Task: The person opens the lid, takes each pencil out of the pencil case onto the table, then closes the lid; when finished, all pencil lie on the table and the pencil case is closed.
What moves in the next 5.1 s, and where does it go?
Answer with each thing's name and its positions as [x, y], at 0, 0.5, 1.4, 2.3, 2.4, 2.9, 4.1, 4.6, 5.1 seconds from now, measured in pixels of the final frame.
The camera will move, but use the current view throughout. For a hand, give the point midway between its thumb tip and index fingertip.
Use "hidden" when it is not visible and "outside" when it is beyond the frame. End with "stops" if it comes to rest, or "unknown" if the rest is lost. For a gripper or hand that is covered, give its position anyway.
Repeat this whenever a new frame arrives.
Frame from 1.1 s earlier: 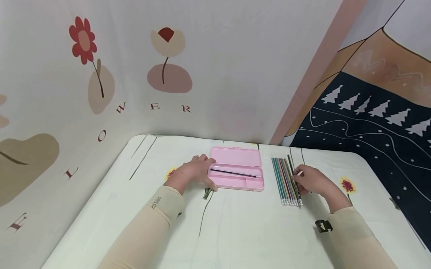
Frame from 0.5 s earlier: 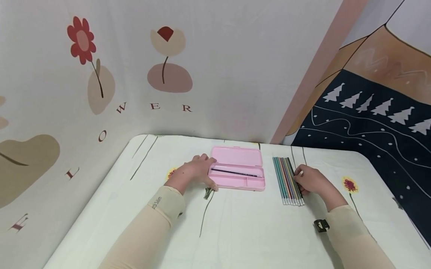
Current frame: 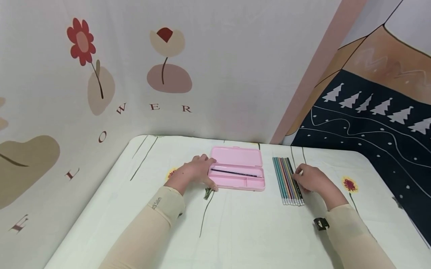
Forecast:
dark blue pencil: [236, 173] [236, 173] [233, 174] [233, 174] [233, 174] [233, 174] [278, 176] [297, 179] [297, 181]
right hand: [289, 176] [266, 172] [229, 176] [225, 176] [224, 176] [225, 175] [271, 169] [289, 172] [291, 174]

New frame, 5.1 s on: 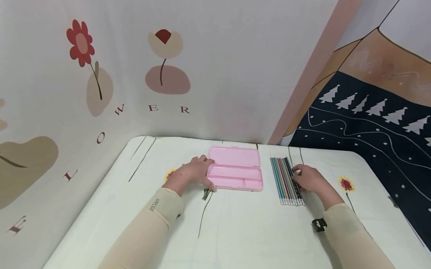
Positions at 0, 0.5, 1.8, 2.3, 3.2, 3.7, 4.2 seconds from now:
right hand: [289, 174] [289, 174] [253, 158] [255, 151] [244, 175] [244, 179] unknown

